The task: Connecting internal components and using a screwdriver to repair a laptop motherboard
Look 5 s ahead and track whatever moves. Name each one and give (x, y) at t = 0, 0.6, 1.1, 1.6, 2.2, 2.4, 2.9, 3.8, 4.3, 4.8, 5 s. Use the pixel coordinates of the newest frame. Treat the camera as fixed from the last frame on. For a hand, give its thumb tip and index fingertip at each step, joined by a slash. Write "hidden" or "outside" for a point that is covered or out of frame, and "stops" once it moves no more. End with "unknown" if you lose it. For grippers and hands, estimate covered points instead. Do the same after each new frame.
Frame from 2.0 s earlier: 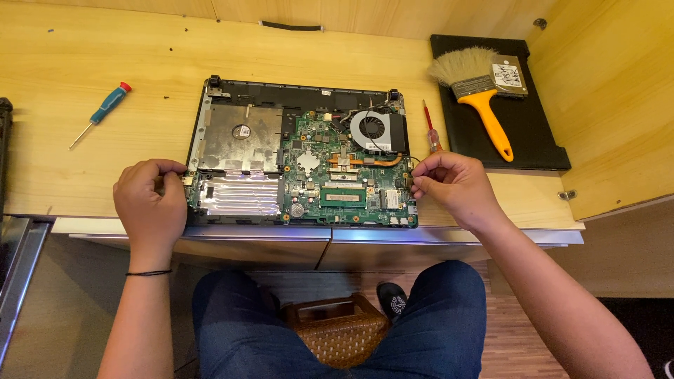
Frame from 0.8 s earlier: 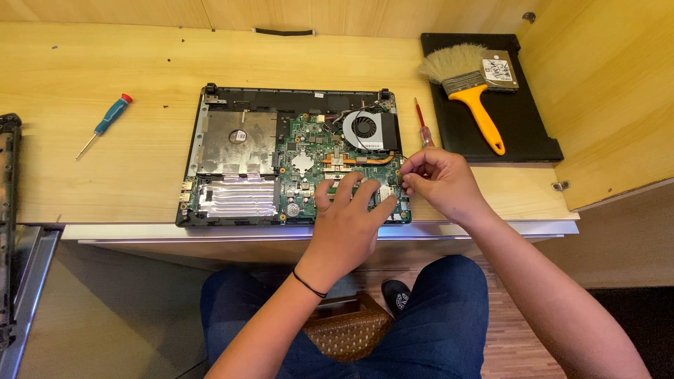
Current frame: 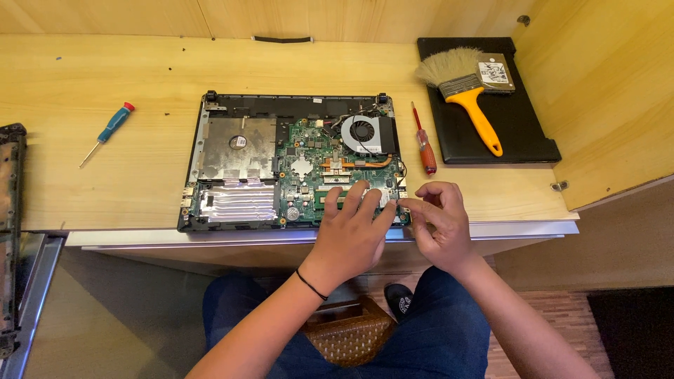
thin black laptop cable: (375, 154) (378, 157) (375, 158) (375, 156) (377, 153) (374, 158) (369, 155) (360, 153) stops
left hand: (379, 223)/(389, 210) (379, 234)/(394, 211) (402, 214)/(397, 191) (399, 210)/(395, 187) (389, 199)/(389, 169) (373, 180)/(363, 152) (340, 154)/(343, 142) (338, 147)/(345, 137) (335, 143)/(344, 135) (340, 143)/(346, 139) (339, 146)/(346, 141)
right hand: (413, 207)/(399, 203) (424, 199)/(405, 184) (422, 192)/(395, 175) (419, 187)/(399, 169) (417, 190)/(396, 175) (418, 190)/(395, 175) stops

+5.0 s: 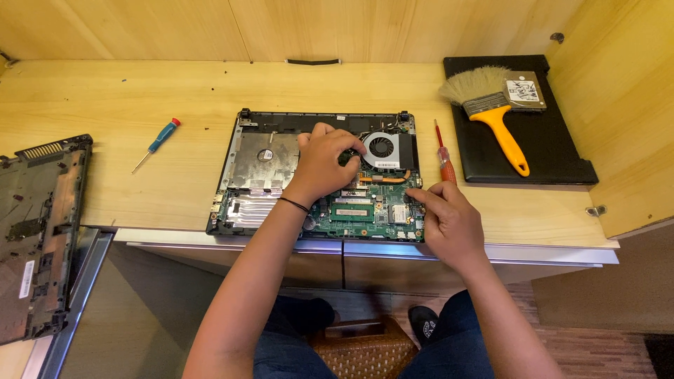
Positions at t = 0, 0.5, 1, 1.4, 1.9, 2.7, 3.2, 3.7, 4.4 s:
left hand: (357, 162)/(363, 156) (353, 158)/(359, 154) (354, 153)/(359, 155) (352, 155)/(357, 160) (346, 154)/(354, 162) (338, 149)/(351, 150) (343, 155)/(355, 156) (344, 157)/(357, 161) (345, 160)/(358, 166)
right hand: (434, 206)/(407, 194) (428, 196)/(409, 184) (373, 168)/(370, 158) (384, 164)/(375, 160) (382, 165)/(371, 164) (385, 165)/(368, 167) (384, 174)/(364, 173) (389, 170)/(366, 165) (394, 169)/(379, 170)

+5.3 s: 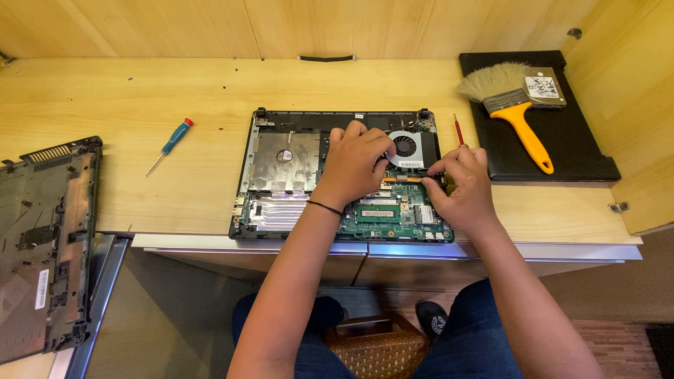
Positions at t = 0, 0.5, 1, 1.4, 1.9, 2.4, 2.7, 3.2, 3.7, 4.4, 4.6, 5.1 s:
left hand: (382, 164)/(388, 157) (380, 162)/(388, 161) (382, 164)/(388, 163) (387, 166)/(389, 162) (385, 167)/(402, 175) (382, 170)/(403, 173) (374, 158)/(387, 160) (377, 158)/(389, 161) (378, 159)/(389, 161) (378, 158)/(389, 161) (379, 158)/(388, 162) (379, 169)/(401, 172)

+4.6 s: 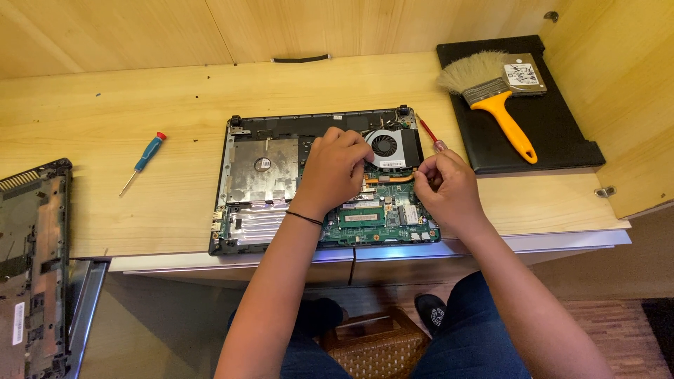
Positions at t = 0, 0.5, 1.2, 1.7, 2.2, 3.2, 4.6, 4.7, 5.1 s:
left hand: (358, 161)/(368, 164) (359, 172)/(381, 174) (361, 175)/(386, 179) (356, 160)/(370, 157) (351, 157)/(365, 155) (361, 154)/(364, 155) (360, 171)/(361, 170) (361, 172)/(361, 171) (360, 165)/(364, 160)
right hand: (418, 175)/(421, 176) (413, 172)/(417, 175) (415, 172)/(409, 169) (424, 181)/(414, 172) (428, 192)/(416, 176) stops

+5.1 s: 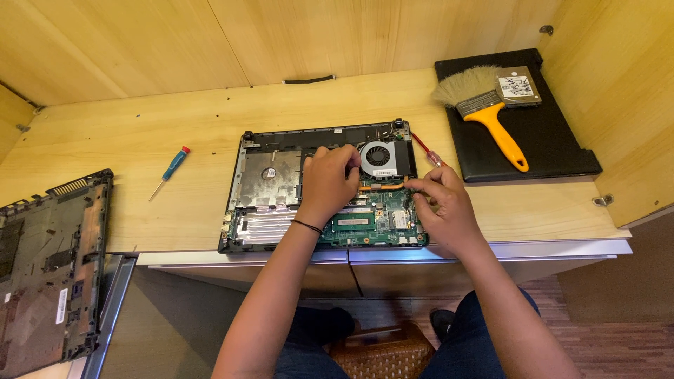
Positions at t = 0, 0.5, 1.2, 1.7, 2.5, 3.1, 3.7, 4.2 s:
thin black laptop cable: (374, 178) (375, 179) (373, 179) (372, 178) (362, 172) stops
left hand: (355, 174)/(358, 169) (351, 176)/(358, 175) (350, 174)/(360, 172) (344, 177)/(360, 175) (342, 178)/(355, 175) stops
right hand: (417, 196)/(406, 184) (418, 197)/(406, 186) (418, 197)/(405, 185) (417, 190)/(404, 181) (377, 159)/(363, 151) (375, 158)/(358, 154) (373, 154)/(362, 148) (374, 153)/(363, 150)

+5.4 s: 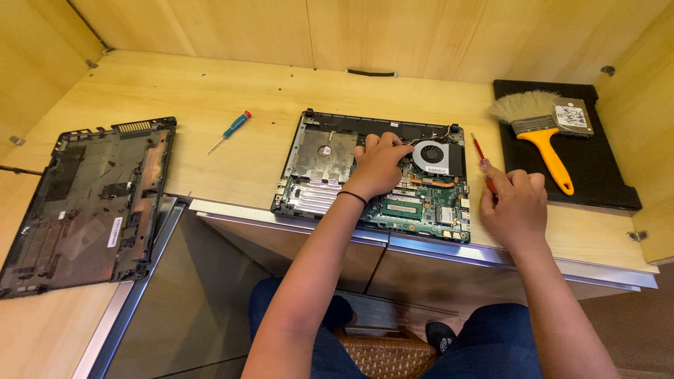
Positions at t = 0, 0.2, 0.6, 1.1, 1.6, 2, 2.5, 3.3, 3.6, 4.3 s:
red screwdriver: (485, 166) (490, 168) (497, 166) (500, 168) (499, 168) (502, 168) (504, 167) stops
left hand: (389, 169)/(409, 154) (385, 156)/(406, 143) (263, 128)/(264, 114) (263, 126)/(270, 127) (269, 105)/(272, 94) (282, 85)/(298, 72) (264, 113)/(272, 114) (267, 106)/(278, 111) (263, 107)/(275, 106) (263, 105)/(268, 114)
right hand: (488, 192)/(486, 173) (499, 190)/(501, 167) (512, 181)/(509, 169) (522, 182)/(513, 171) (524, 181)/(512, 172) (525, 179)/(512, 172) (528, 176)/(516, 170) stops

